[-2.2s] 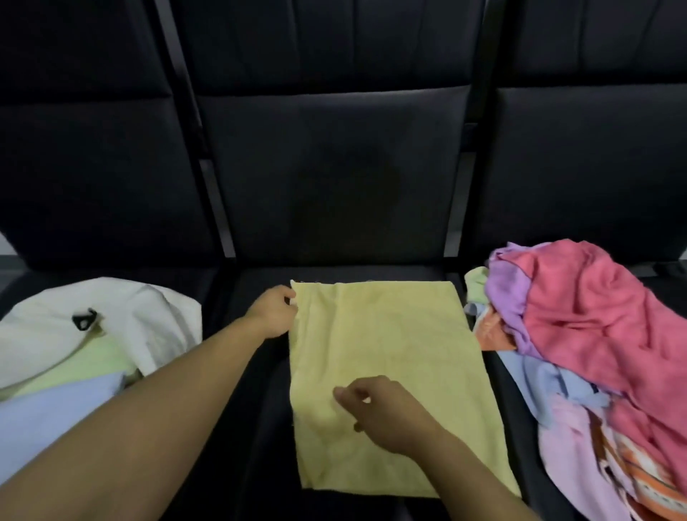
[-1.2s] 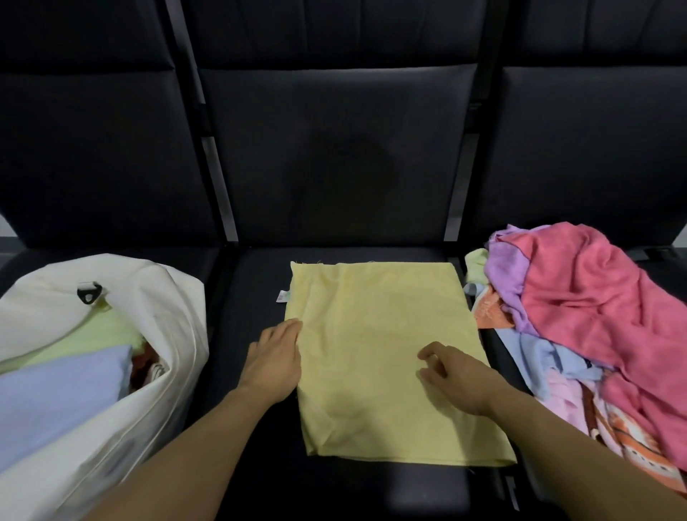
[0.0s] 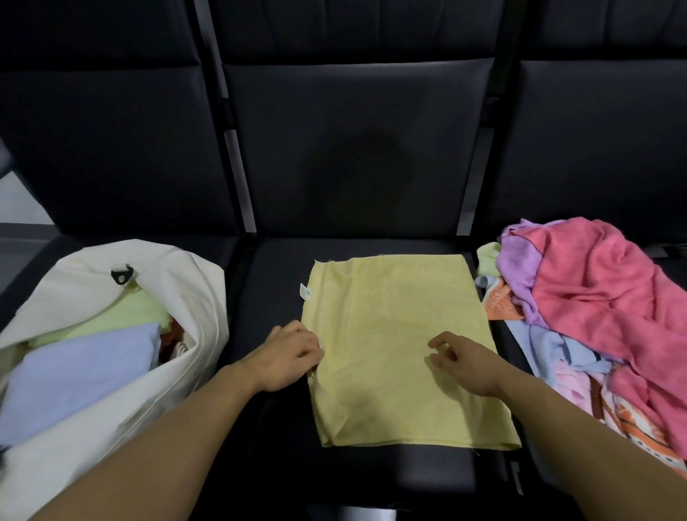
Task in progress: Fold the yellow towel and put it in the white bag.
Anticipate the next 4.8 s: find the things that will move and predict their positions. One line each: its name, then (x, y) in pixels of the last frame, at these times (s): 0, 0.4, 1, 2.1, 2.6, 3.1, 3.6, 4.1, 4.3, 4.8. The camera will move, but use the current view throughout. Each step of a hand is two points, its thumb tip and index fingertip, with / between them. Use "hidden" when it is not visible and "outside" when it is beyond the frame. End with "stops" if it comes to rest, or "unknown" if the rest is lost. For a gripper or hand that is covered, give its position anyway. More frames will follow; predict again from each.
yellow towel: (403, 346) (392, 348) (394, 350) (390, 347) (391, 346) (393, 346) (387, 346) stops
left hand: (321, 351)/(305, 370) (317, 367)/(286, 395) (348, 399)/(331, 403) (335, 295)/(315, 280) (325, 279)/(323, 275) (312, 277)/(324, 258) (305, 296)/(294, 288) (314, 333)/(302, 338) (302, 334)/(288, 340) (308, 326)/(301, 339)
right hand: (432, 354)/(430, 346) (431, 356)/(430, 348) (426, 361)/(428, 354) (442, 325)/(437, 327) (447, 326)/(445, 323) (445, 328)/(444, 322) (461, 325)/(466, 318) (467, 339)/(483, 339) (463, 340)/(482, 341) (470, 325)/(472, 337)

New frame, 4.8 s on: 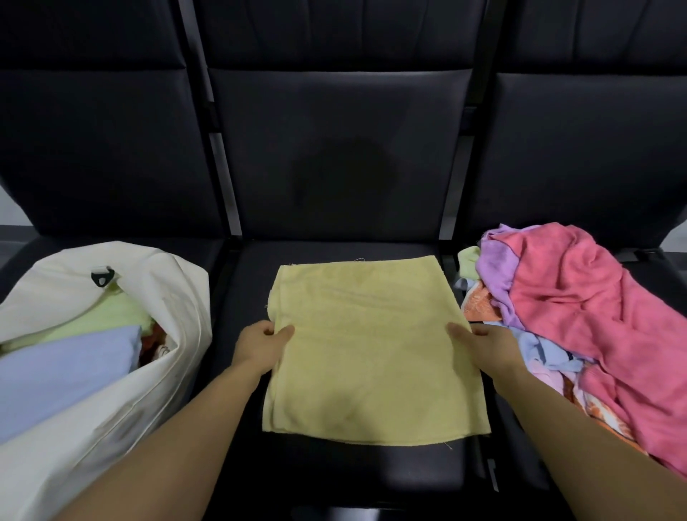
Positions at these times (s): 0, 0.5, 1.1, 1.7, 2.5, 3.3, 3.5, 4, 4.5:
yellow towel: (370, 344) (369, 299) (353, 355) (350, 354) (356, 372) (347, 307) (346, 327) (352, 361) (351, 355)
left hand: (291, 328)/(285, 341) (255, 267)/(261, 270) (265, 296)/(251, 302) (324, 357)/(312, 350) (332, 345)/(309, 352) (306, 286)/(310, 285) (313, 290)/(309, 283) (313, 337)/(287, 340) (330, 326)/(319, 333)
right hand: (449, 327)/(452, 338) (486, 271)/(476, 276) (439, 323)/(452, 311) (393, 360)/(390, 343) (390, 367)/(399, 379) (390, 298)/(391, 291) (383, 302)/(398, 276) (392, 341)/(409, 339) (379, 328)/(382, 331)

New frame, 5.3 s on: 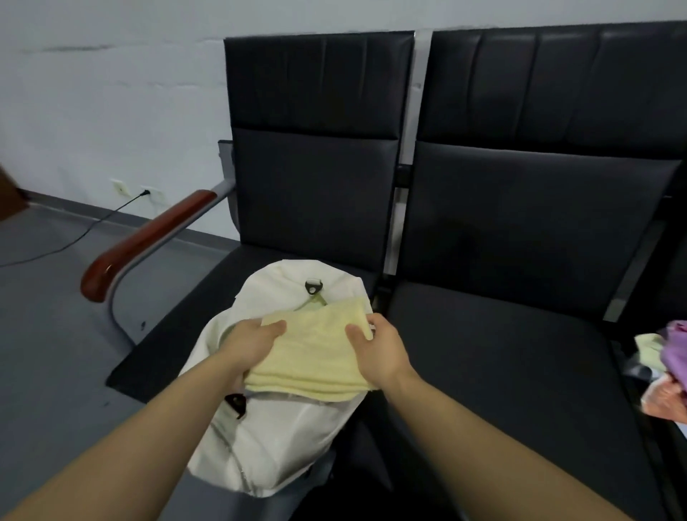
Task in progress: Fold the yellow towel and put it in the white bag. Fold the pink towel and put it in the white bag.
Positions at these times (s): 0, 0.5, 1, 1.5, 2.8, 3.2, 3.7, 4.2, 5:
yellow towel: (313, 350) (281, 344) (278, 362) stops
left hand: (284, 322)/(277, 332) (253, 315)/(260, 316) (252, 358)/(254, 345) (262, 357)/(236, 345) (476, 328)/(443, 304) outside/(682, 376) outside outside outside
right hand: (350, 321)/(356, 319) (305, 325)/(313, 308) (302, 336)/(312, 363) (303, 323)/(310, 382) (508, 338)/(510, 319) outside outside outside outside

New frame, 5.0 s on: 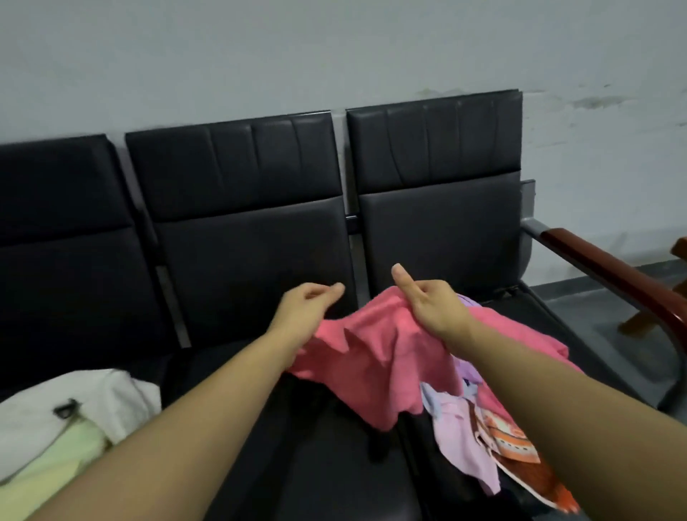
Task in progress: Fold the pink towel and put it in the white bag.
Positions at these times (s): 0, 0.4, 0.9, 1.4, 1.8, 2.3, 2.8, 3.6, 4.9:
pink towel: (376, 354) (337, 396) (318, 405) (314, 414) (291, 424) (265, 404) (283, 444) (237, 395) (179, 415)
left hand: (343, 287)/(336, 294) (301, 302)/(308, 312) (307, 323)/(301, 322) (304, 310)/(308, 312) (260, 306)/(263, 316) (208, 289)/(211, 300) (300, 326)/(297, 322) (74, 296)/(80, 319) outside
right hand: (393, 266)/(414, 305) (317, 297)/(340, 336) (302, 282)/(308, 323) (324, 261)/(299, 324) (279, 372)/(315, 376) (299, 308)/(321, 335) (266, 280)/(261, 350) (337, 339)/(392, 343) (414, 252)/(428, 274)

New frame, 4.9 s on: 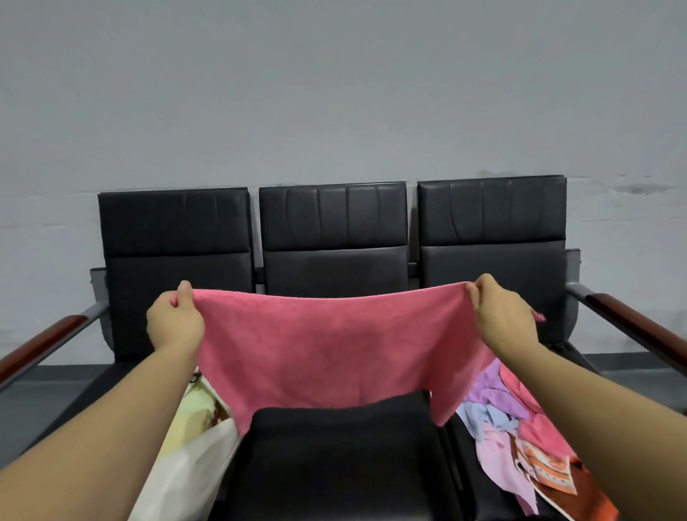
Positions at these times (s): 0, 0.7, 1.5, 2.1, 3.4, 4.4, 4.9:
pink towel: (333, 349) (353, 396) (376, 394) (372, 397) (375, 396) (381, 394) (415, 393)
left hand: (179, 284)/(192, 309) (210, 313)/(215, 333) (301, 338)/(285, 340) (470, 391)/(466, 397) (489, 402)/(478, 415) (472, 391)/(464, 409) (501, 382)/(490, 402)
right hand: (472, 282)/(481, 299) (466, 309)/(489, 327) (443, 342)/(456, 338) (478, 358)/(479, 361) (472, 371)/(466, 354) (482, 362)/(488, 348) (511, 355)/(510, 342)

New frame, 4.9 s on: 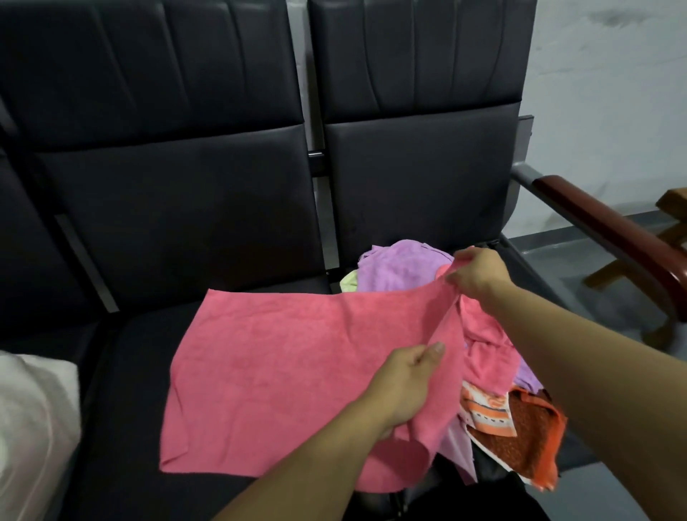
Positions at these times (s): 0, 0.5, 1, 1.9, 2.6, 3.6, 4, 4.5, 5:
pink towel: (317, 376) (276, 392) (266, 392) (273, 384) (261, 376) (257, 408) (248, 404) (259, 397) (261, 399)
left hand: (443, 342)/(427, 378) (236, 343)/(251, 370) (174, 392)/(165, 421) (190, 371)/(155, 381) (158, 351)/(166, 362) (170, 404)/(141, 390) (245, 436)/(241, 434) (233, 400)/(229, 381) (230, 388)/(222, 403)
right hand: (451, 281)/(451, 261) (258, 272)/(272, 251) (247, 301)/(249, 303) (333, 359)/(345, 370) (323, 331)/(322, 341) (329, 362)/(342, 348) (275, 395)/(278, 374) (264, 413)/(280, 411) (273, 379)/(291, 384)

